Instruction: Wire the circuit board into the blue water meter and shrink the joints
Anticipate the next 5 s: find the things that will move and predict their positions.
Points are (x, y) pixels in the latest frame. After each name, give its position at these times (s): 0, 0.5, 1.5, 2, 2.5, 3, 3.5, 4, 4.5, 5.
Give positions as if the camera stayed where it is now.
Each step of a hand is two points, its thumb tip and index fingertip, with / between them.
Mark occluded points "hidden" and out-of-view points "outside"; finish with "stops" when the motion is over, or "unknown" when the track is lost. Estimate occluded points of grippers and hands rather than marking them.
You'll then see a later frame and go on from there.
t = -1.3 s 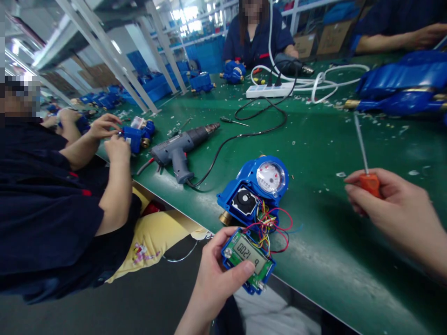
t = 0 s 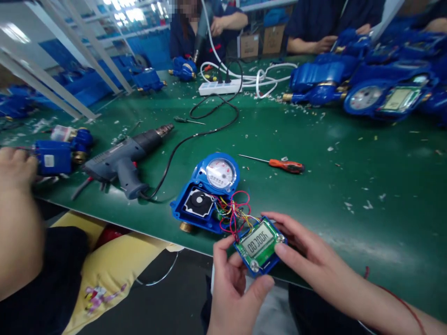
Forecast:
wired LCD circuit board in blue tray: (259, 246) (266, 234) (269, 224) (267, 226) (271, 225) (270, 225) (274, 195) (267, 190) stops
left hand: (272, 272)/(235, 239) (269, 258)/(240, 235) (257, 239)/(255, 218) (248, 241)/(244, 221) (256, 240)/(254, 220) (255, 239)/(251, 221) (272, 215)/(263, 203) (271, 208)/(250, 186) (268, 210)/(250, 189) (265, 213)/(253, 195)
right hand: (272, 243)/(259, 220) (278, 226)/(269, 211) (276, 216)/(260, 197) (277, 218)/(260, 194) (276, 218)/(260, 195) (272, 219)/(261, 194) (290, 191)/(278, 169) (284, 182)/(270, 162) (283, 182)/(269, 162) (281, 185)/(266, 167)

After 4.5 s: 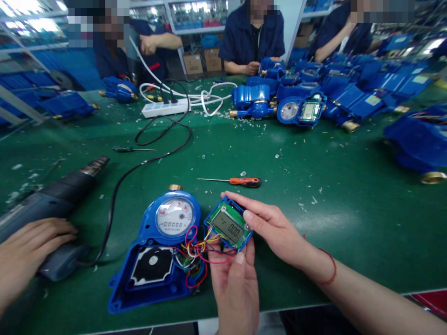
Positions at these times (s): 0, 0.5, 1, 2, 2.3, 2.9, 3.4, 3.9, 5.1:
blue water meter with loose wires: (161, 249) (161, 249) (161, 249) (161, 249) (161, 249) (161, 249) (166, 256) (132, 230) (186, 209)
wired LCD circuit board in blue tray: (230, 224) (229, 226) (233, 232) (234, 234) (233, 233) (236, 229) (229, 231) (108, 208) (169, 184)
left hand: (236, 245)/(213, 226) (234, 248)/(217, 232) (224, 253)/(220, 231) (233, 262)/(220, 245) (230, 257)/(220, 240) (223, 265)/(226, 231) (188, 266)/(106, 291) (133, 264)/(62, 231) (175, 221)/(154, 189)
right hand: (241, 214)/(224, 193) (241, 215)/(224, 198) (245, 234)/(239, 203) (252, 257)/(240, 263) (258, 252)/(257, 266) (239, 255)/(236, 204) (231, 216)/(211, 209) (100, 208)/(88, 205) (171, 174)/(163, 178)

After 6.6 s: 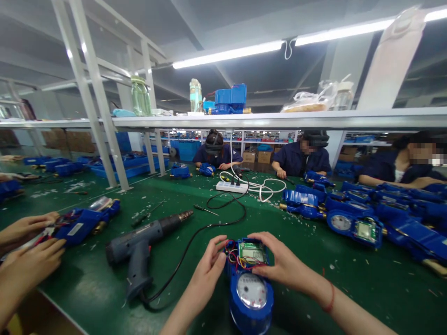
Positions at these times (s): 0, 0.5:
left hand: (225, 251)/(227, 240) (225, 272)/(237, 256)

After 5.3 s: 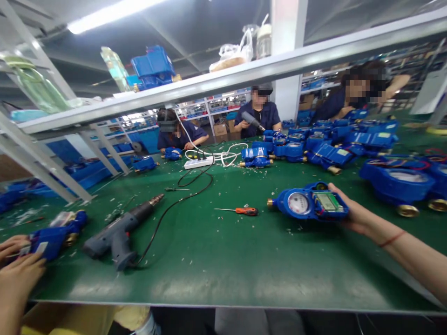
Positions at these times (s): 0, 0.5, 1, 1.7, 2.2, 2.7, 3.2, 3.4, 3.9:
blue water meter with fitted LCD board: (312, 203) (269, 240) (236, 250) (228, 246) (228, 253) (228, 255) (222, 253) (215, 255) (214, 252)
right hand: (327, 185)/(311, 197) (273, 208)/(263, 220) (240, 214)/(231, 226) (254, 242)/(247, 237) (262, 259)/(253, 255) (256, 250)/(255, 263) (250, 271)/(243, 260) (248, 277)/(235, 266) (224, 236)/(217, 220)

